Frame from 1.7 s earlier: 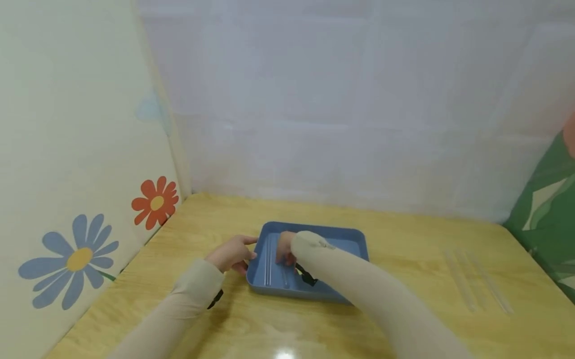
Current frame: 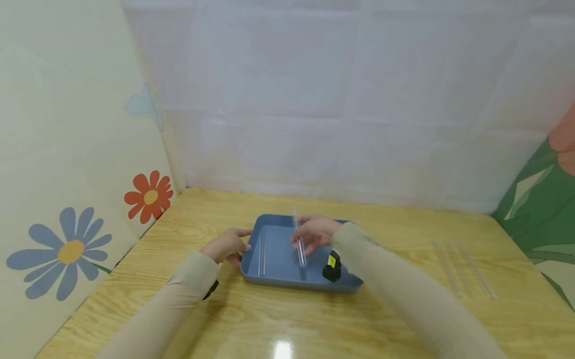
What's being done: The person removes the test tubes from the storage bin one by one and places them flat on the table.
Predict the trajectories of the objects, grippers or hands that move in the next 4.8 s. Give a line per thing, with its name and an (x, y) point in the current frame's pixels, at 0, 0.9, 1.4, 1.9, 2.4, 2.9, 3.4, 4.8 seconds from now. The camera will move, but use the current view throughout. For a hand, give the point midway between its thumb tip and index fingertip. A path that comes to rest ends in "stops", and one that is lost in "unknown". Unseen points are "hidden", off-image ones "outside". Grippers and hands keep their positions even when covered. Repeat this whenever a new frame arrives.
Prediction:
clear glass test tube: (298, 237) (304, 235) (309, 235) (318, 236) (329, 238) (337, 239) (344, 240) (357, 245)
right hand: (284, 228) (290, 224) (294, 224) (304, 225) (314, 227) (323, 227) (329, 229) (343, 233)

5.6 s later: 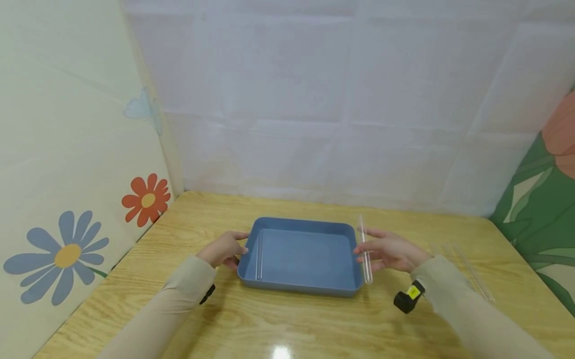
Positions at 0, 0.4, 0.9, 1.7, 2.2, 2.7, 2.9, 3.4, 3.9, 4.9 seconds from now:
clear glass test tube: (365, 249) (369, 251) (375, 253) (383, 255) (392, 256) (400, 258) (403, 259) (411, 261) (419, 263) (428, 269)
right hand: (350, 236) (354, 239) (359, 242) (367, 243) (374, 244) (384, 246) (387, 247) (395, 250) (404, 252) (413, 260)

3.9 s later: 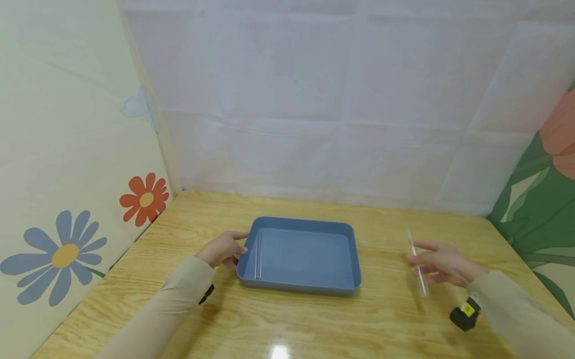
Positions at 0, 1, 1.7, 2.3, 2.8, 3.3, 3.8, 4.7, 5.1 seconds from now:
clear glass test tube: (417, 262) (426, 268) (428, 272) stops
right hand: (402, 251) (411, 259) (414, 264) (414, 269) (413, 266) (416, 262) (408, 240) (393, 234) (381, 233)

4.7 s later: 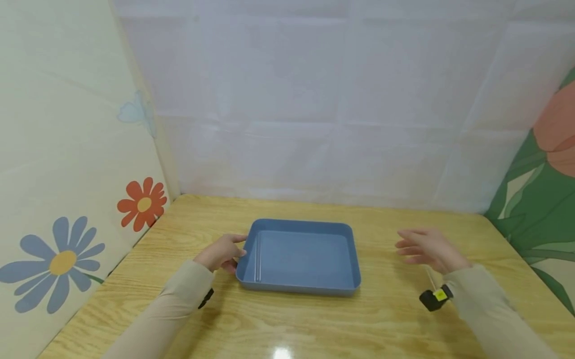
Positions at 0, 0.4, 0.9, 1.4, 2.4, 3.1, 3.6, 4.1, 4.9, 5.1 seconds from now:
right hand: (391, 234) (379, 233) (365, 233) (351, 229) (321, 226) (298, 228) (280, 229) (270, 238) (258, 244) (255, 245)

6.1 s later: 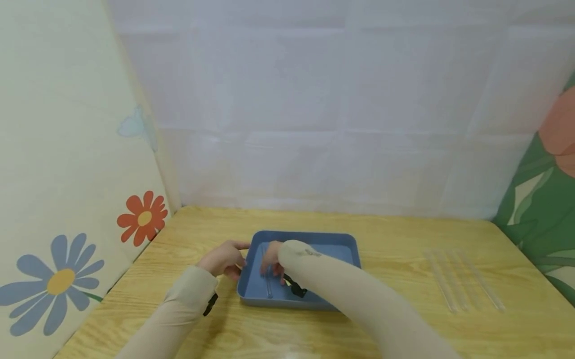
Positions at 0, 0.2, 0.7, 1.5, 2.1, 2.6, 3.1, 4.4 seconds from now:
clear glass test tube: (267, 271) (270, 270) (272, 265) (293, 257) (308, 257) (317, 256) (321, 256) (342, 253)
right hand: (254, 270) (257, 269) (260, 261) (279, 250) (294, 250) (303, 249) (307, 246) (329, 246)

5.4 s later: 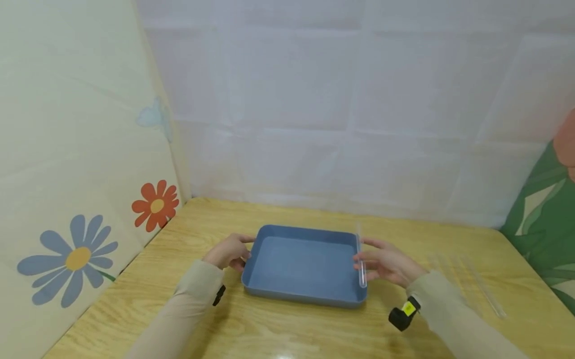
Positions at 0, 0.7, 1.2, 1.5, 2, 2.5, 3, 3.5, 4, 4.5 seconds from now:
clear glass test tube: (360, 255) (372, 255) (376, 257) (383, 258) (391, 261) (402, 265) (413, 271) (425, 276) (430, 278) (433, 280)
right hand: (348, 247) (358, 247) (364, 248) (370, 250) (379, 253) (389, 257) (400, 263) (413, 269) (420, 272) (421, 274)

